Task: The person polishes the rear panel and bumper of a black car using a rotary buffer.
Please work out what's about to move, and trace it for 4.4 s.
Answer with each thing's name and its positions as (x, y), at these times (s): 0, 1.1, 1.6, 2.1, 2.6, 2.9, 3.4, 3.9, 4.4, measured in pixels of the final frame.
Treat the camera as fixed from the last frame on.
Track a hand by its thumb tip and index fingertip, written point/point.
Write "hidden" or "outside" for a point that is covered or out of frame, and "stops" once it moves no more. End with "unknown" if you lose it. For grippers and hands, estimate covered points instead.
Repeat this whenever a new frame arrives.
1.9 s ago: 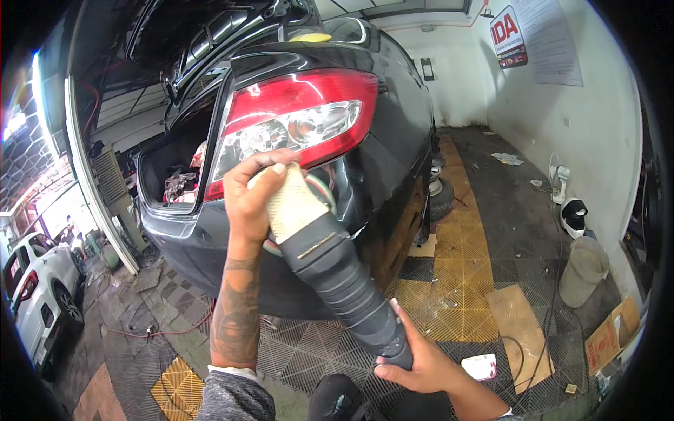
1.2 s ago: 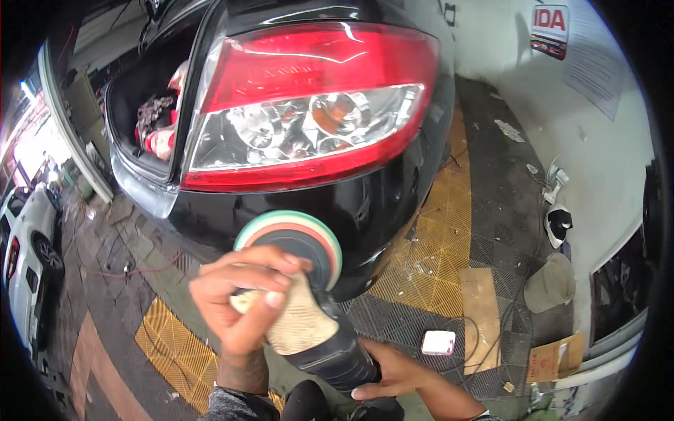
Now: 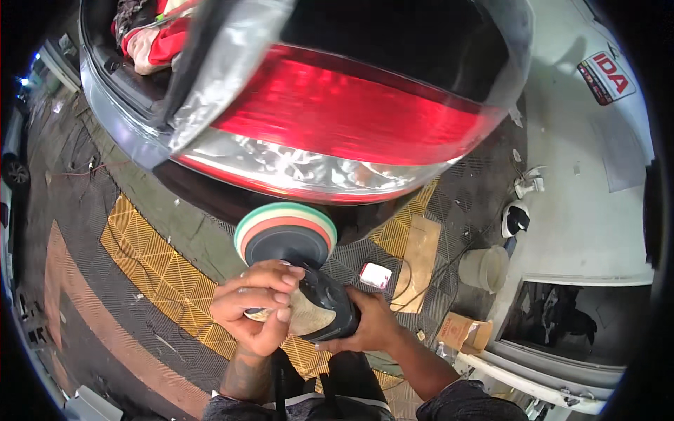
black rotary buffer with green pad: (307, 289) (418, 230) (395, 237) (358, 255) (303, 281) (324, 277) (373, 256) (407, 213) (416, 210)
left hand: (292, 305)/(287, 298) (468, 245)/(475, 236) (453, 266)/(460, 255) (391, 308)/(392, 301) (278, 314)/(273, 310) (317, 314)/(311, 310) (430, 286)/(431, 283) (480, 234)/(488, 223) (484, 231)/(492, 221)
right hand: (322, 348)/(336, 297) (436, 288)/(427, 249) (417, 305)/(406, 268) (375, 336)/(375, 286) (316, 342)/(327, 292) (333, 343)/(340, 292) (401, 324)/(388, 278) (422, 281)/(412, 241) (425, 290)/(410, 246)

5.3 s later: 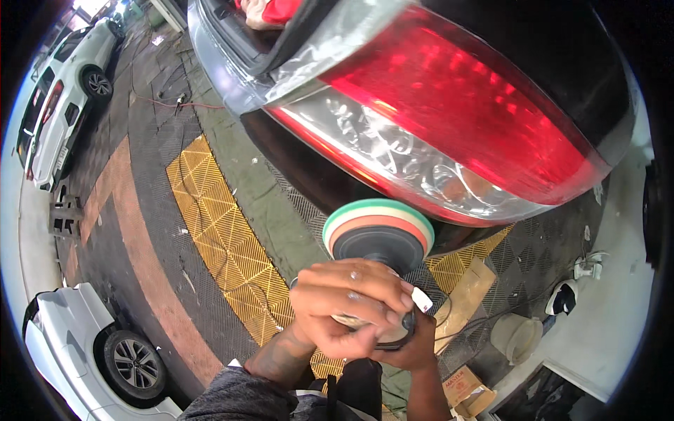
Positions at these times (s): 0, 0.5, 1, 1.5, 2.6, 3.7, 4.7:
black rotary buffer with green pad: (388, 259) (304, 239) (286, 228) (391, 262) (434, 267) (249, 194) (315, 262)
left hand: (385, 325)/(386, 321) (251, 239)/(251, 230) (231, 226)/(231, 215) (424, 337)/(439, 320) (468, 331)/(482, 320) (202, 184)/(204, 169) (275, 256)/(279, 242)
right hand: (361, 352)/(386, 300) (293, 312)/(328, 272) (274, 298)/(313, 261) (376, 356)/(392, 303) (408, 355)/(424, 297) (253, 268)/(293, 230) (299, 317)/(339, 284)

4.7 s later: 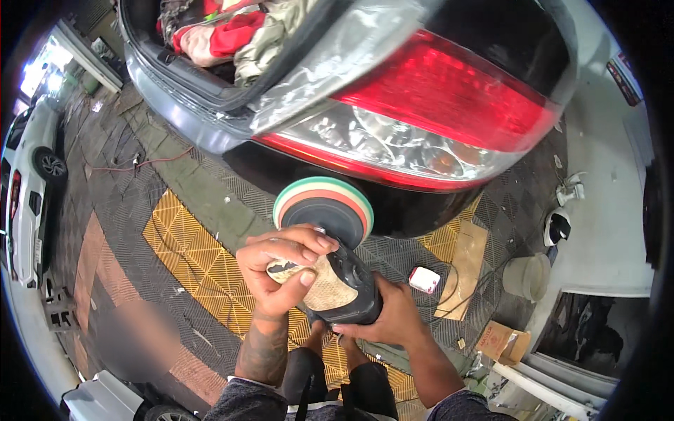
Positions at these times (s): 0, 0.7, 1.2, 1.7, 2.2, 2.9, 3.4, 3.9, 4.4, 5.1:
black rotary buffer with green pad: (339, 268) (443, 232) (472, 196) (427, 233) (363, 247) (257, 234) (341, 258) (423, 265) (459, 217) (448, 226)
left hand: (310, 274)/(310, 260) (489, 264)/(498, 251) (536, 218)/(542, 205) (485, 272)/(494, 259) (352, 284)/(363, 267) (211, 233)/(209, 218) (310, 275)/(310, 260) (447, 291)/(452, 275) (517, 244)/(524, 233) (519, 247)/(527, 235)
right hand: (339, 326)/(360, 283) (442, 319)/(437, 279) (477, 282)/(469, 229) (432, 324)/(431, 276) (353, 332)/(366, 285) (270, 299)/(295, 258) (331, 329)/(351, 277) (425, 335)/(417, 286) (472, 297)/(457, 259) (467, 298)/(453, 254)

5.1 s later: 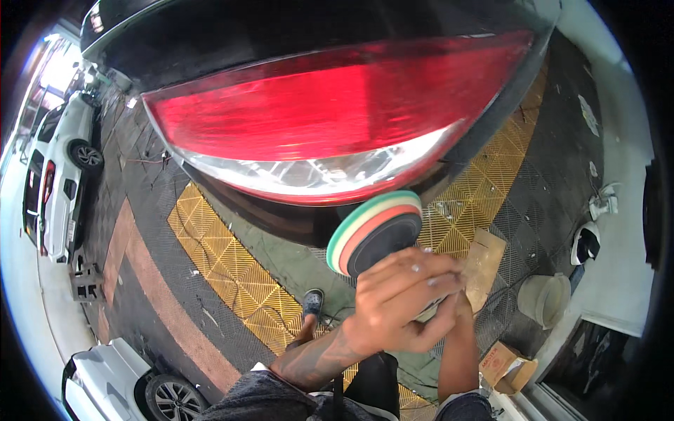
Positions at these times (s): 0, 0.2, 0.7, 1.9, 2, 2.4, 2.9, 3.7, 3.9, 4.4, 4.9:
black rotary buffer with green pad: (388, 244) (357, 257) (286, 255) (261, 272) (275, 276) (347, 287) (408, 226) (342, 260) (305, 257) (232, 248) (219, 240)
left hand: (454, 292)/(463, 279) (378, 318)/(383, 308) (244, 296)/(244, 283) (209, 277)/(209, 265) (224, 288)/(221, 273) (327, 317)/(314, 301) (470, 270)/(473, 258) (350, 317)/(354, 305) (272, 306)/(273, 295) (189, 246)/(187, 238) (178, 239)/(178, 228)
right hand: (420, 328)/(418, 275) (375, 347)/(383, 291) (289, 337)/(313, 292) (275, 339)/(312, 290) (294, 348)/(327, 296) (366, 355)/(378, 302) (440, 323)/(430, 276) (357, 353)/(369, 298) (308, 346)/(328, 300) (241, 303)/(269, 273) (228, 294)/(256, 262)

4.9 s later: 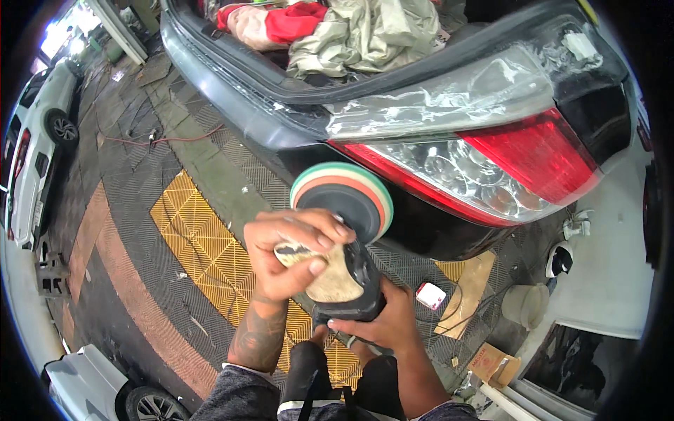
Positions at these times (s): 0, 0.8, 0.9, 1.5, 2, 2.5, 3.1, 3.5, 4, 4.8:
black rotary buffer with green pad: (350, 258) (441, 293) (458, 282) (488, 238) (421, 297) (385, 303) (424, 310) (459, 305) (447, 314) (467, 287)
left hand: (323, 262)/(326, 247) (458, 317)/(456, 302) (491, 310)/(499, 299) (546, 281)/(556, 265) (458, 306)/(462, 296) (365, 265)/(389, 237) (458, 289)/(476, 269) (519, 292)/(528, 271) (500, 295)/(512, 275) (533, 279)/(534, 267)
right hand: (334, 322)/(357, 280) (414, 353)/(425, 291) (434, 349)/(435, 297) (487, 297)/(482, 260) (427, 359)/(412, 304) (384, 348)/(401, 290) (401, 348)/(420, 292) (421, 342)/(435, 289) (414, 337)/(441, 308) (425, 323)/(422, 304)

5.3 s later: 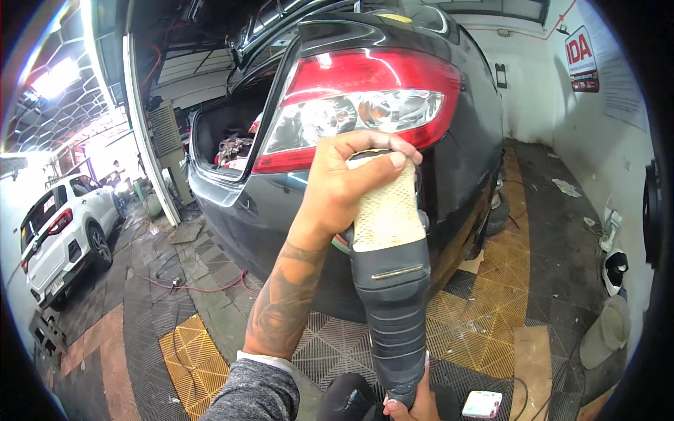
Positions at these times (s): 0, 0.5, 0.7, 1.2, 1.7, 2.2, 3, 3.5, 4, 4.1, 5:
black rotary buffer with green pad: (392, 279) (289, 269) (304, 267) (311, 275) (365, 288) (405, 286) (374, 264) (345, 279) (402, 266) (409, 264) (450, 274)
left hand: (399, 158)/(410, 154) (241, 165)/(256, 153) (262, 157)/(281, 145) (264, 168)/(283, 155) (359, 180)/(371, 137) (430, 170)/(436, 167) (360, 124)/(374, 110) (310, 160)/(333, 151) (368, 155)/(382, 144) (369, 153)/(381, 143) (447, 166)/(444, 159)
right hand: (391, 401)/(432, 352) (342, 406)/(368, 338) (355, 409)/(381, 341) (353, 407)/(392, 346) (379, 407)/(407, 361) (391, 405)/(412, 362) (376, 396)/(413, 346) (358, 407)/(390, 358) (428, 393)/(439, 335) (440, 389)/(449, 329) (469, 373)/(463, 324)

